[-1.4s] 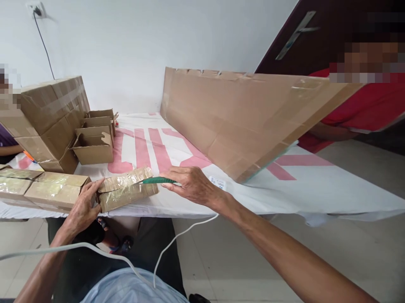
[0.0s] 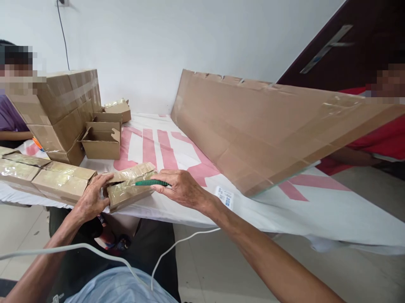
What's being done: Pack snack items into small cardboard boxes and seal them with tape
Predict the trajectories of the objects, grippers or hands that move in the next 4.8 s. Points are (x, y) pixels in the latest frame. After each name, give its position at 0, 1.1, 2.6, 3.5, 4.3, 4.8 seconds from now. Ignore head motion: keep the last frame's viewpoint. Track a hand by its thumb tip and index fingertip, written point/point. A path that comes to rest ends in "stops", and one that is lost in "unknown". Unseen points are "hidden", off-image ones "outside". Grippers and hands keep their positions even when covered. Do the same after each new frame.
small taped cardboard box: (130, 187) (134, 189) (136, 192) (132, 214) stops
green utility knife: (151, 183) (150, 181) (184, 191) (174, 198) stops
left hand: (105, 199)/(114, 176) (107, 205)/(116, 185) (115, 195)/(114, 186) (117, 207)/(118, 210) (120, 208)/(121, 212) (118, 204)/(122, 207)
right hand: (152, 185)/(146, 182) (154, 181)/(159, 181) (171, 189)/(172, 200) (144, 197)/(143, 202) (146, 201)/(146, 209) (147, 204)/(149, 214)

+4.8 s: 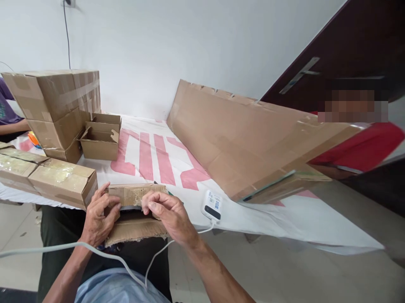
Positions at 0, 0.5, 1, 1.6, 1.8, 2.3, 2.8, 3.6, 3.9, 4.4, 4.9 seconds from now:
left hand: (117, 203)/(120, 205) (119, 204)/(123, 201) (121, 206)/(122, 210) (120, 206)/(121, 211) (120, 206)/(121, 211) (120, 205)/(121, 211) (118, 204)/(121, 204) (117, 198)/(120, 196) (115, 198)/(117, 197) (116, 196)/(116, 195) (112, 191)/(112, 190)
right hand: (148, 202)/(149, 212) (135, 207)/(137, 210) (128, 213)/(129, 214) (127, 209)/(129, 217) (127, 209)/(129, 217) (128, 209)/(130, 215) (152, 202)/(155, 211) (152, 199)/(148, 196) (138, 199)/(138, 191) (151, 194)/(144, 190) (155, 210)/(152, 193)

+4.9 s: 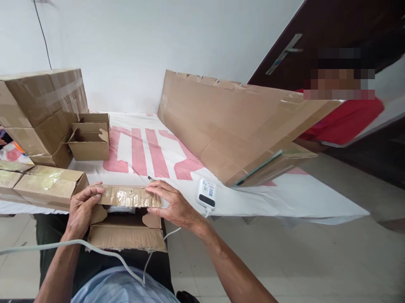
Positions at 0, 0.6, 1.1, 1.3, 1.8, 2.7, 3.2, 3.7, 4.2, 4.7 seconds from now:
small taped cardboard box: (127, 217) (126, 217) (125, 219) (126, 218) (126, 216) (124, 223) (126, 192) (125, 188) stops
green and white snack packet: (121, 210) (122, 209) (122, 209) (122, 209) (123, 209) (122, 215) (123, 199) hidden hidden hidden
left hand: (102, 194)/(102, 193) (102, 191)/(102, 189) (103, 191)/(103, 189) (104, 191)/(104, 189) (104, 190)/(104, 188) (108, 191)/(108, 188) (111, 170)/(109, 168) (101, 173)/(105, 177) (113, 183)/(111, 185) (112, 183)/(112, 185)
right hand: (147, 208)/(142, 191) (151, 205)/(147, 203) (145, 205)/(144, 210) (147, 204)/(145, 210) (151, 205)/(150, 212) (161, 196)/(159, 197) (153, 213)/(149, 196) (146, 180)/(150, 190) (145, 183)/(137, 180) (143, 185)/(138, 184)

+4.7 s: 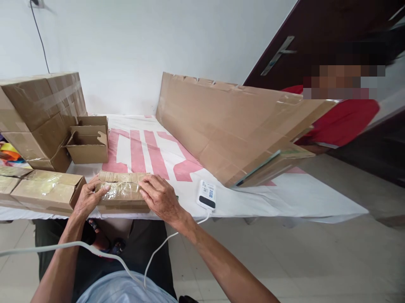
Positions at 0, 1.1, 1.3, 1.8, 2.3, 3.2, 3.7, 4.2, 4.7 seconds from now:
right hand: (143, 188)/(138, 187) (143, 184)/(141, 190) (144, 186)/(140, 193) (141, 188)/(138, 191) (131, 188)/(128, 191) (129, 186)/(129, 194) (133, 183)/(133, 189) (132, 184)/(132, 191) (147, 186)/(143, 180)

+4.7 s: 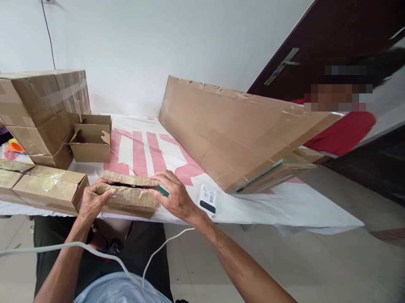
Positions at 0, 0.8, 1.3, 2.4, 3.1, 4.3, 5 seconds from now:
small taped cardboard box: (129, 194) (131, 194) (130, 195) (135, 192) (133, 193) (137, 193) (137, 209)
left hand: (116, 189)/(115, 188) (116, 186)/(113, 185) (117, 187)/(114, 187) (120, 184)/(117, 184) (120, 183)/(118, 183) (121, 197)/(115, 201) (106, 220)/(115, 211)
right hand: (150, 187)/(146, 181) (156, 187)/(151, 191) (156, 188)/(152, 193) (134, 210)/(134, 216) (161, 187)/(158, 194) (137, 205)/(131, 186) (144, 188)/(146, 192)

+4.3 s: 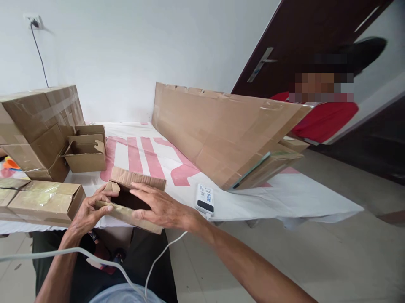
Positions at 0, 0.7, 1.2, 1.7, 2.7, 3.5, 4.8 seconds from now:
small taped cardboard box: (132, 200) (134, 216) (135, 207) (139, 201) (151, 207) (151, 207) (151, 201)
green and white snack packet: hidden (127, 214) (123, 211) (129, 199) (104, 151) (100, 157) (94, 171)
left hand: (116, 205)/(111, 211) (104, 230)/(113, 220) (109, 220)/(116, 214) (115, 217)/(120, 199) (110, 166)/(105, 142) (105, 170)/(103, 154) (88, 174)/(91, 170)
right hand: (132, 213)/(126, 193) (141, 194)/(143, 199) (132, 219)/(134, 212) (139, 205)/(136, 199) (106, 154)/(103, 157) (100, 159)/(99, 163) (174, 184)/(164, 185)

